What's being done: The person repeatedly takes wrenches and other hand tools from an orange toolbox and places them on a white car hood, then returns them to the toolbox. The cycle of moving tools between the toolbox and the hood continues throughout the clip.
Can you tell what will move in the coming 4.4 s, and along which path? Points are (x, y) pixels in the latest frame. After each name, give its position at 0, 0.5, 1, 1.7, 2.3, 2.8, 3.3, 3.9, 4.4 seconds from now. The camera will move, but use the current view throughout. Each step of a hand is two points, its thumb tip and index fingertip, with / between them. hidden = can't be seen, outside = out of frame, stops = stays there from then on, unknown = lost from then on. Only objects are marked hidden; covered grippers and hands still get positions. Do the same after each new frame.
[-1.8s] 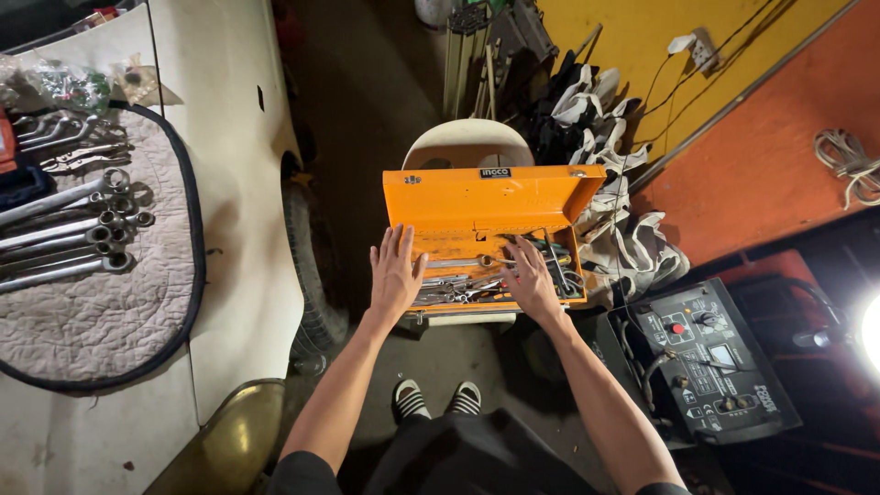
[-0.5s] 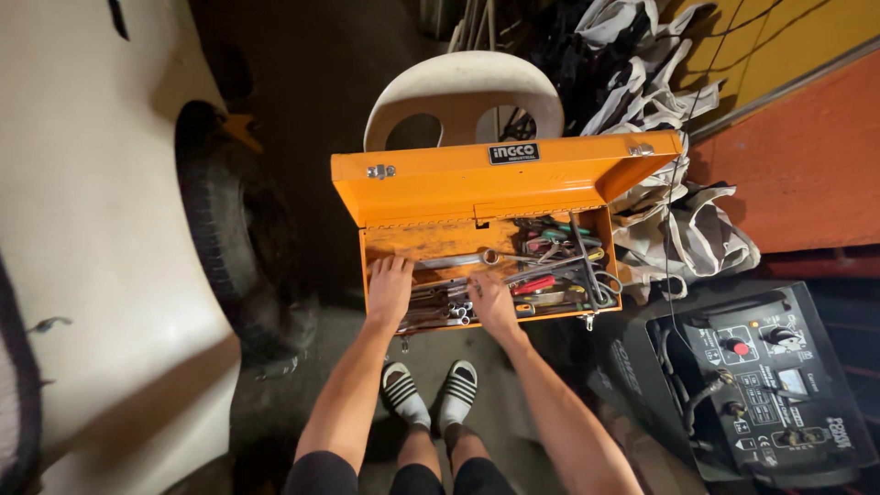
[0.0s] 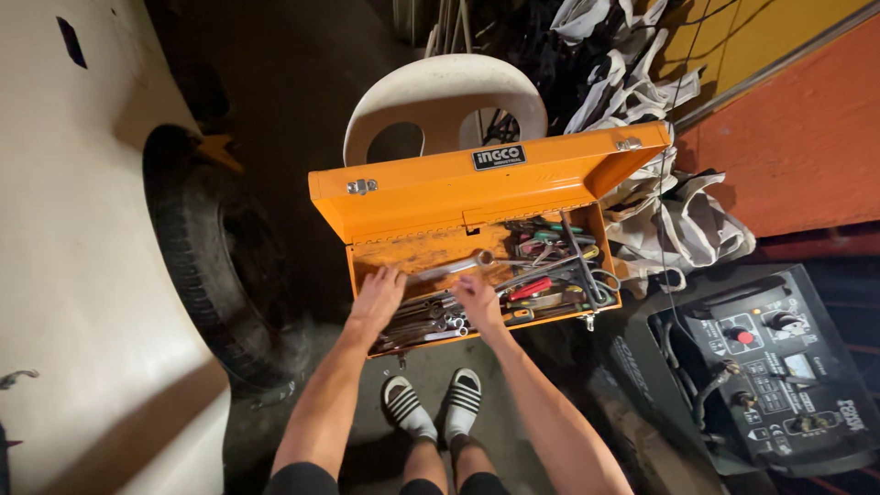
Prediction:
large combination wrench: (440, 271) (446, 272) (458, 305) (388, 354) (25, 400) outside outside outside outside
left hand: (395, 291)/(400, 279) (417, 294)/(416, 274) (405, 299)/(419, 284) (291, 367)/(306, 348) outside outside outside outside outside
right hand: (455, 290)/(460, 280) (478, 258)/(468, 258) (525, 301)/(512, 292) (489, 342)/(489, 319) (150, 381)/(141, 344) outside outside outside (31, 420)/(5, 362)

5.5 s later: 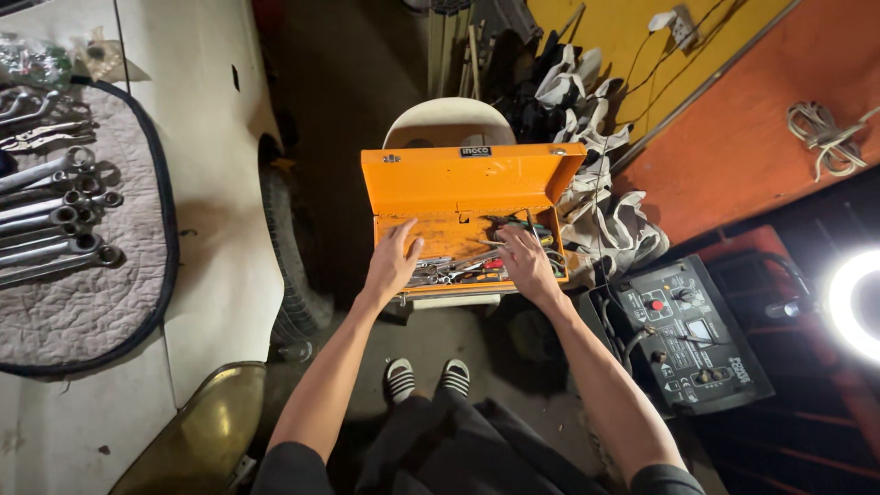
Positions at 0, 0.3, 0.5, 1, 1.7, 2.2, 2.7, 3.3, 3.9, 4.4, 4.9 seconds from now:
silver T-handle wrench: (481, 257) (481, 257) (481, 257) (481, 257) (507, 241) (506, 248) (524, 238) (514, 241) (340, 238) (191, 264) (123, 271)
left hand: (420, 242)/(413, 219) (429, 248)/(427, 234) (417, 251)/(416, 239) (422, 270)/(421, 261) (482, 271)/(480, 261) (476, 270)/(474, 255) (478, 261)/(480, 243) (472, 252)/(466, 244) (251, 252)/(261, 254) (86, 292)/(99, 283) (23, 299)/(26, 291)
right hand: (501, 250)/(500, 232) (504, 253)/(503, 238) (491, 260)/(490, 246) (489, 272)/(488, 262) (550, 251)/(551, 244) (538, 250)/(546, 249) (582, 240)/(571, 241) (589, 245)/(578, 248) (410, 240)/(406, 240) (250, 256)/(248, 257) (170, 258)/(174, 260)

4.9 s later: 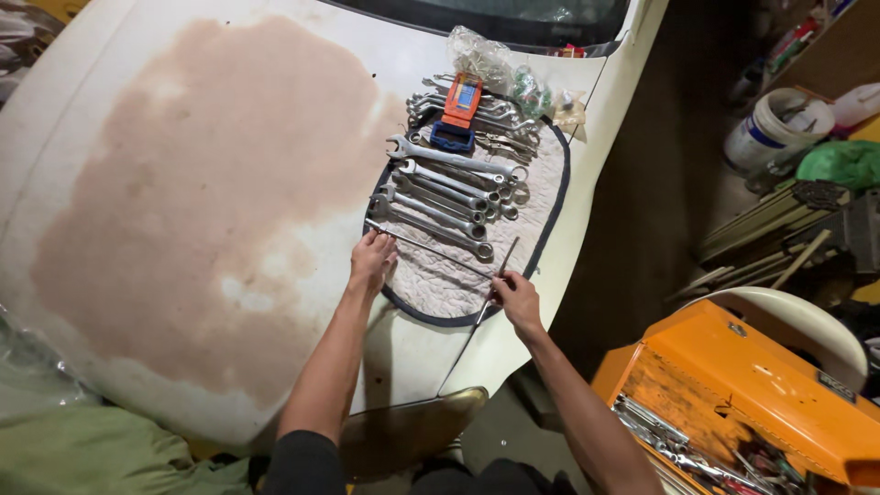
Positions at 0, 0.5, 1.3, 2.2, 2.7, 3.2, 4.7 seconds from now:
dark T-handle wrench: hidden hidden hidden hidden outside outside (787, 491)
left hand: (384, 235)/(387, 229) (393, 245)/(385, 233) (506, 295)/(496, 263) (777, 469)/(782, 430) outside/(828, 467) outside/(770, 490) (714, 463)/(715, 464)
right hand: (496, 280)/(493, 281) (493, 277)/(501, 275) (545, 307)/(558, 287) outside outside outside outside

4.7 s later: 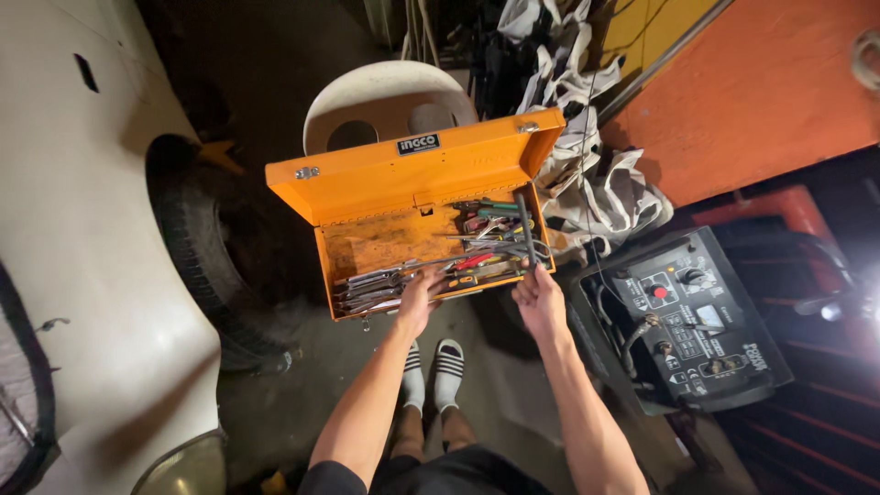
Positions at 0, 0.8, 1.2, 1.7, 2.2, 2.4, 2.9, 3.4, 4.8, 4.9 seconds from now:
dark T-handle wrench: (470, 257) (284, 311) (134, 363) outside outside outside outside outside stops
left hand: (430, 274)/(437, 269) (243, 313)/(266, 304) (77, 382)/(106, 358) outside outside outside outside outside (359, 315)/(351, 290) (357, 311)/(353, 287)
right hand: (540, 265)/(525, 268) (378, 308)/(372, 291) (232, 327)/(234, 324) (39, 366)/(54, 359) outside/(13, 347) outside/(19, 342) (9, 362)/(25, 333) (10, 383)/(10, 336) (489, 298)/(482, 278) (493, 303)/(484, 284)

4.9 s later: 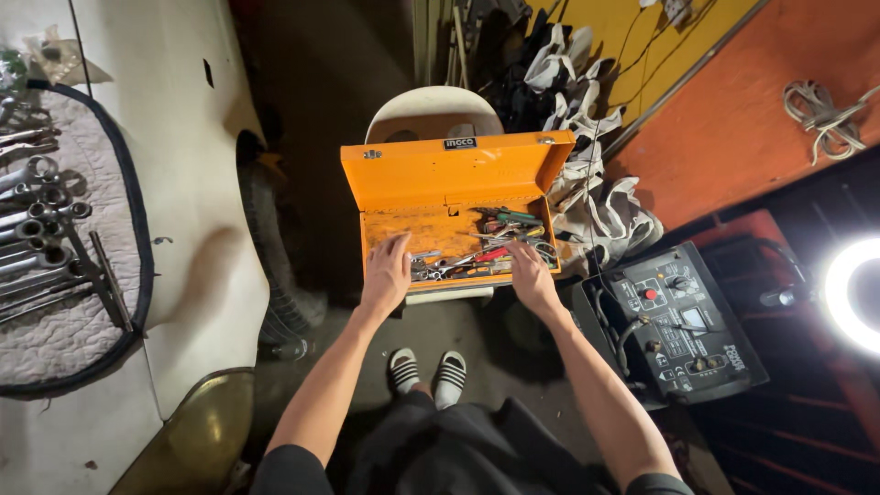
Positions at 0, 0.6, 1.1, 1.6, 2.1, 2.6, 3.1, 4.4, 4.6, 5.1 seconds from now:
chrome socket extension bar: hidden (406, 257) (406, 257) (406, 257) (396, 257) (407, 244) (399, 230) (57, 262) (19, 259) (15, 260)
left hand: (408, 255)/(408, 235) (388, 267)/(388, 255) (398, 275)/(399, 265) (380, 282)/(384, 275) (373, 263)/(375, 258) (370, 248)/(377, 245) (346, 232)/(354, 227) (18, 292)/(9, 274) outside outside
right hand: (515, 260)/(508, 245) (482, 279)/(478, 265) (472, 287)/(470, 274) (439, 267)/(434, 260) (425, 259)/(422, 255) (439, 249)/(438, 240) (446, 230)/(444, 217) (116, 254)/(110, 239) (88, 253)/(76, 239) (77, 254)/(59, 245)

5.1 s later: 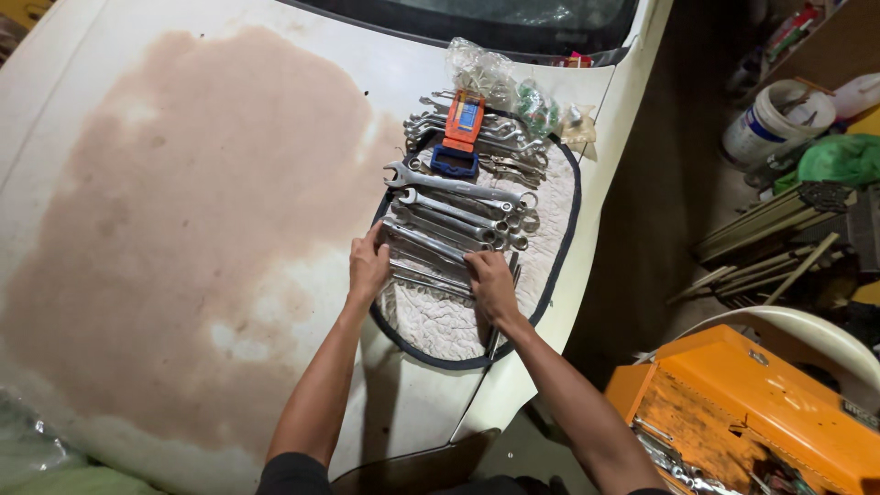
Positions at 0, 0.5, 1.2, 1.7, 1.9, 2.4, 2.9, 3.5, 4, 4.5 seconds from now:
left hand: (384, 246)/(378, 221) (420, 266)/(415, 242) (638, 373)/(649, 350) (755, 479)/(766, 450) outside/(792, 473) (751, 474)/(758, 455) (719, 463)/(722, 449) (709, 492)/(710, 488) (685, 485)/(692, 479) (701, 483)/(708, 479)
right hand: (469, 270)/(465, 256) (485, 285)/(485, 267) (703, 426)/(712, 408) outside outside outside outside outside outside outside

